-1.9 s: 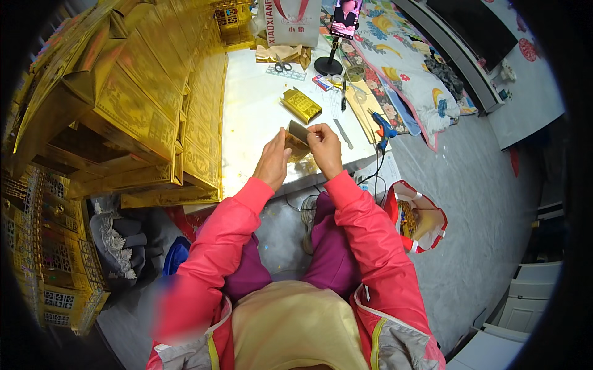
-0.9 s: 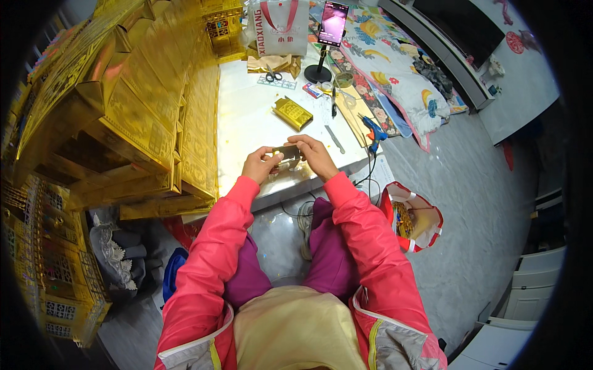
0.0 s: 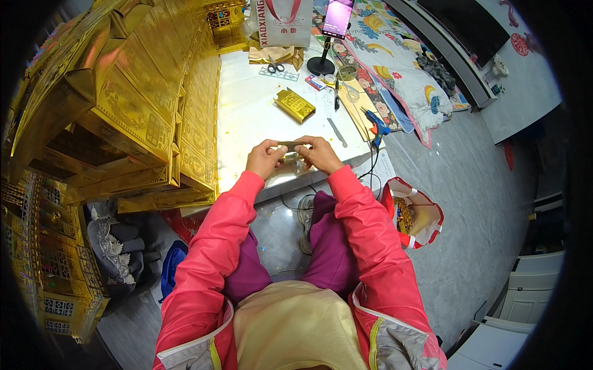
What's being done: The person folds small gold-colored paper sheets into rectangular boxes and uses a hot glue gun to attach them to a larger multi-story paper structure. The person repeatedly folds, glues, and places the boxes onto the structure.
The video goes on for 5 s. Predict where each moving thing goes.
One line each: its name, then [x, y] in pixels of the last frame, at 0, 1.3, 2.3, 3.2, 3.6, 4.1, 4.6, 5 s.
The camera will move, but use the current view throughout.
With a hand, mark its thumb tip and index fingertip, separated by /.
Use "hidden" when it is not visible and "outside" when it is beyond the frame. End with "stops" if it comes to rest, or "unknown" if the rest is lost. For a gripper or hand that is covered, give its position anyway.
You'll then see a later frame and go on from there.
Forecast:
small gold paper box: [290, 151] [301, 144] [299, 143] [305, 151] [305, 153] [303, 153] stops
left hand: [284, 149]/[280, 148] [300, 159]/[292, 135] [295, 155]/[282, 141] [296, 155]/[293, 151] [296, 156]/[294, 153] [296, 156]/[293, 154] [297, 157]/[288, 152] [296, 156]/[288, 150]
right hand: [295, 148]/[293, 147] [325, 129]/[316, 128] [320, 125]/[312, 125] [322, 128]/[315, 125] [321, 128]/[315, 129] [318, 132]/[315, 128] stops

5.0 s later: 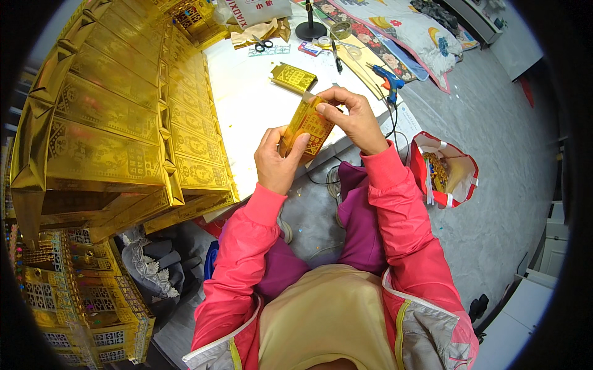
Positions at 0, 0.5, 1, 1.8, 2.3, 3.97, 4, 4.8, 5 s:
small gold paper box: [308, 128] [309, 128] [292, 129] [288, 132] stops
left hand: [304, 136]/[294, 131] [304, 135]/[295, 131] [279, 122]/[279, 119] [275, 129]/[275, 128] [278, 132]/[277, 132] [266, 120]/[271, 108] [268, 120]/[270, 107] unknown
right hand: [319, 108]/[316, 103] [321, 105]/[316, 101] [296, 119]/[292, 115] [295, 117]/[291, 117] [293, 124]/[291, 123] [307, 108]/[302, 99] [308, 106]/[303, 98] [304, 106]/[300, 107] [305, 108]/[300, 108]

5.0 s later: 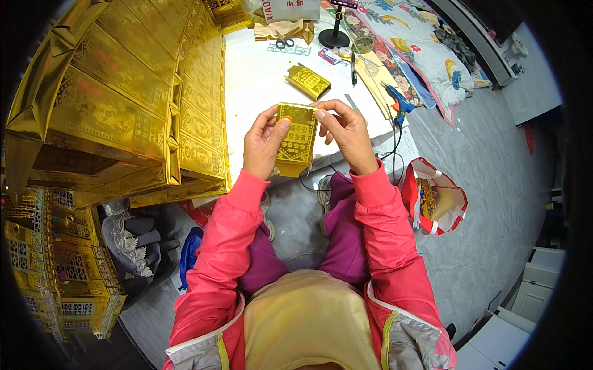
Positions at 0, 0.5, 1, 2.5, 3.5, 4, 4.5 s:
small gold paper box: [296, 137] [294, 138] [294, 142] [294, 145] [295, 154] stops
right hand: [317, 113]/[312, 111] [318, 115]/[312, 109] [314, 123]/[307, 114] [304, 140]/[301, 112] [305, 136]/[304, 131] stops

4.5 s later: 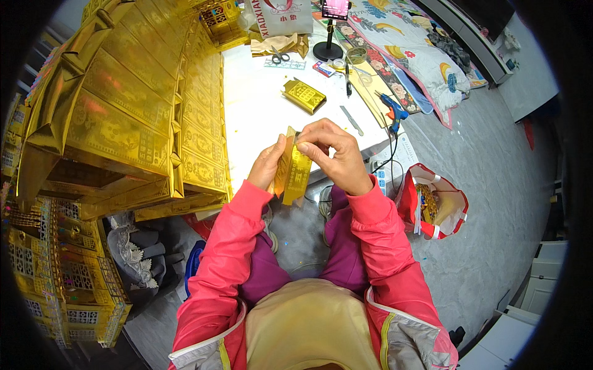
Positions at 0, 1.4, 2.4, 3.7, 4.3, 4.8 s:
small gold paper box: [293, 167] [294, 152] [294, 144] [311, 134] [297, 136] [281, 151]
left hand: [278, 133]/[299, 141] [287, 149]/[283, 141] [287, 141]/[280, 145] [316, 161]/[271, 110] [291, 134]/[279, 117] [259, 125]/[298, 135]
right hand: [302, 147]/[301, 145] [295, 149]/[291, 143] [302, 136]/[310, 138] [318, 127]/[305, 130] [321, 127]/[321, 144] [306, 145]/[299, 134]

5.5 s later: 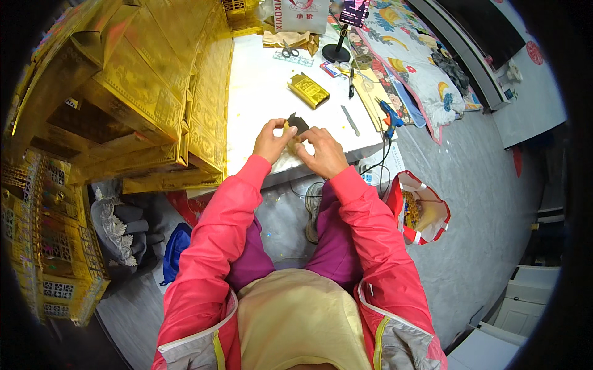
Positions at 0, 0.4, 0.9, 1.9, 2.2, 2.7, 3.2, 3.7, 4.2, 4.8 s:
small gold paper box: [296, 132] [293, 134] [296, 134] [303, 132] [302, 132] [303, 134] [301, 134] [303, 133] [310, 119] [305, 131]
left hand: [294, 130]/[284, 123] [297, 131]/[283, 125] [298, 130]/[287, 121] [301, 139]/[299, 123] [303, 139]/[299, 124] [305, 142]/[299, 124] [304, 143]/[296, 120] [306, 143]/[297, 120] [309, 138]/[271, 95] [310, 145]/[293, 119]
right hand: [301, 145]/[303, 143] [300, 137]/[305, 130] [309, 146]/[308, 138] [312, 145]/[309, 138] [310, 142]/[310, 137] [307, 124]/[303, 121] [303, 129]/[305, 117] [308, 132]/[308, 122] [328, 114]/[315, 121] [315, 131]/[318, 128]

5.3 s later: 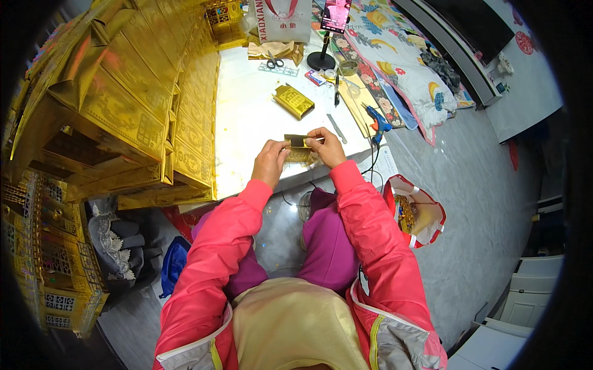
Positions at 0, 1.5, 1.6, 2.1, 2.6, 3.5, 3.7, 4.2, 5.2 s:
small gold paper box: [298, 149] [299, 147] [300, 147] [300, 136] [295, 135] [297, 139] [297, 138] [292, 130] [299, 146]
left hand: [288, 151]/[287, 143] [296, 149]/[284, 134] [297, 152]/[293, 138] [297, 125]/[298, 113] [288, 122]/[291, 117] [285, 126]/[290, 123] [286, 126]/[289, 124] [280, 122]/[283, 120] [289, 140]/[289, 135]
right hand: [306, 140]/[307, 137] [307, 143]/[309, 137] [307, 141]/[309, 137] [310, 122]/[308, 108] [301, 123]/[303, 115] [315, 129]/[306, 124] [313, 127]/[305, 122] [307, 121]/[310, 109] [303, 140]/[301, 134]

